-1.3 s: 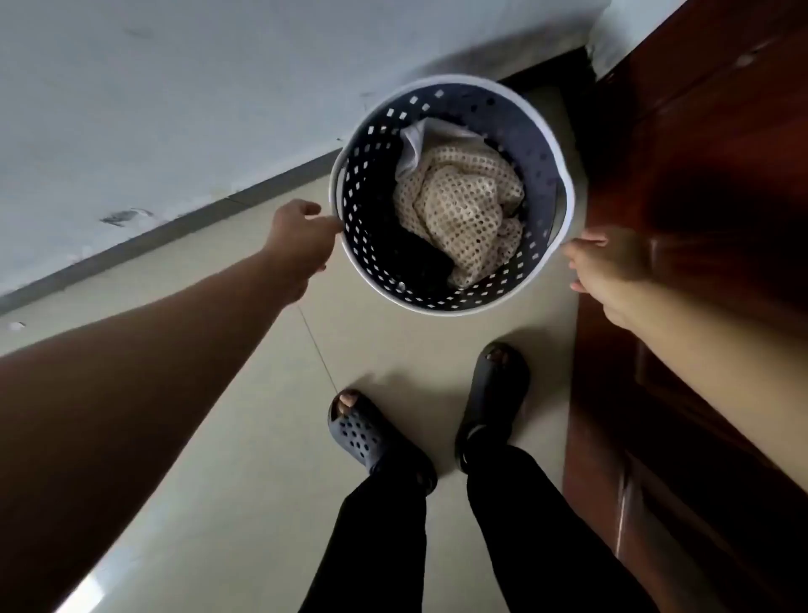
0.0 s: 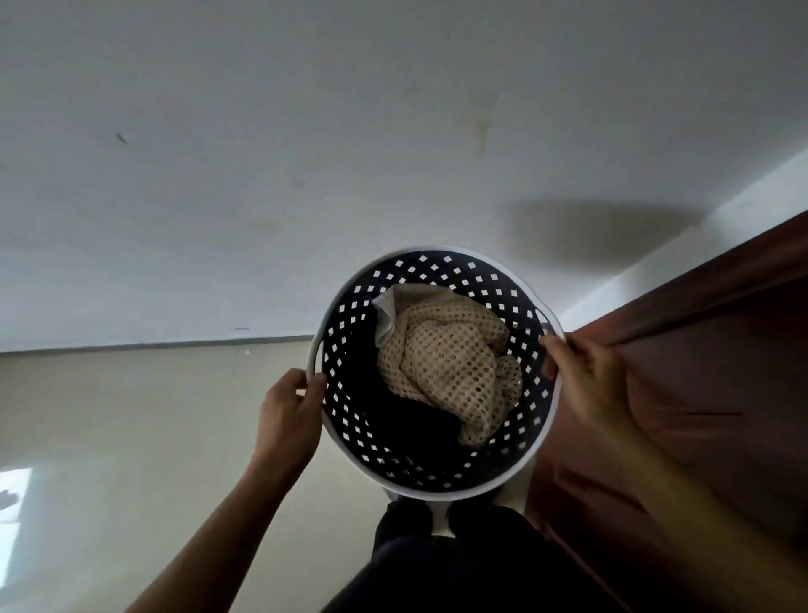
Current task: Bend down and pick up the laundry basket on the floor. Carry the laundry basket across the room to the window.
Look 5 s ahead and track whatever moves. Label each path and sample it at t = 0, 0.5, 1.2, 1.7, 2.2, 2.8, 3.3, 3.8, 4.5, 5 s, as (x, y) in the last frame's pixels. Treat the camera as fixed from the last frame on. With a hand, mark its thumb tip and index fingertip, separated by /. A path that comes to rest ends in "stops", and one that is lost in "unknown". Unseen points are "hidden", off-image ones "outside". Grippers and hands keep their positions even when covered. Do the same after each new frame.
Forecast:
round perforated laundry basket with clothes: (437, 373) (236, 489) outside outside outside outside outside outside outside outside
left hand: (322, 370)/(328, 395) (38, 552)/(84, 577) outside outside outside outside outside outside outside unknown
right hand: (547, 337)/(546, 370) (367, 315)/(390, 364) outside outside outside outside outside outside outside outside

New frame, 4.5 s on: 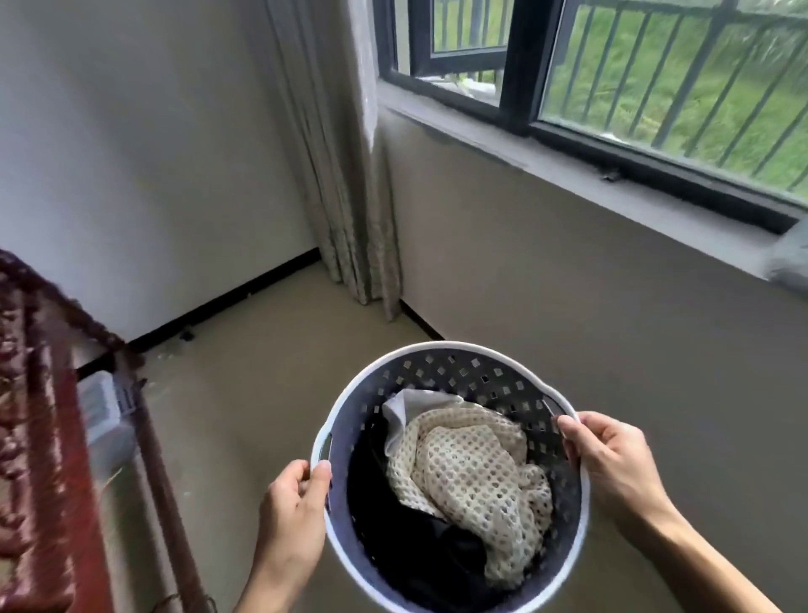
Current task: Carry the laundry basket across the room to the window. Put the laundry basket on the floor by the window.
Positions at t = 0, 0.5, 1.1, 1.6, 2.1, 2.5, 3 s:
round perforated laundry basket with clothes: (451, 484) (383, 272) (287, 196) (227, 163) (239, 186) (260, 231) (279, 267)
left hand: (322, 459)/(313, 497) (297, 279)/(288, 287) (228, 221)/(227, 225) (173, 172)/(167, 177) (197, 195)/(198, 202) (228, 240)/(229, 246) (250, 279)/(251, 279)
right hand: (559, 418)/(561, 448) (447, 237)/(449, 251) (323, 166)/(329, 168) (268, 146)/(269, 152) (273, 171)/(272, 176) (287, 221)/(291, 228) (305, 258)/(309, 263)

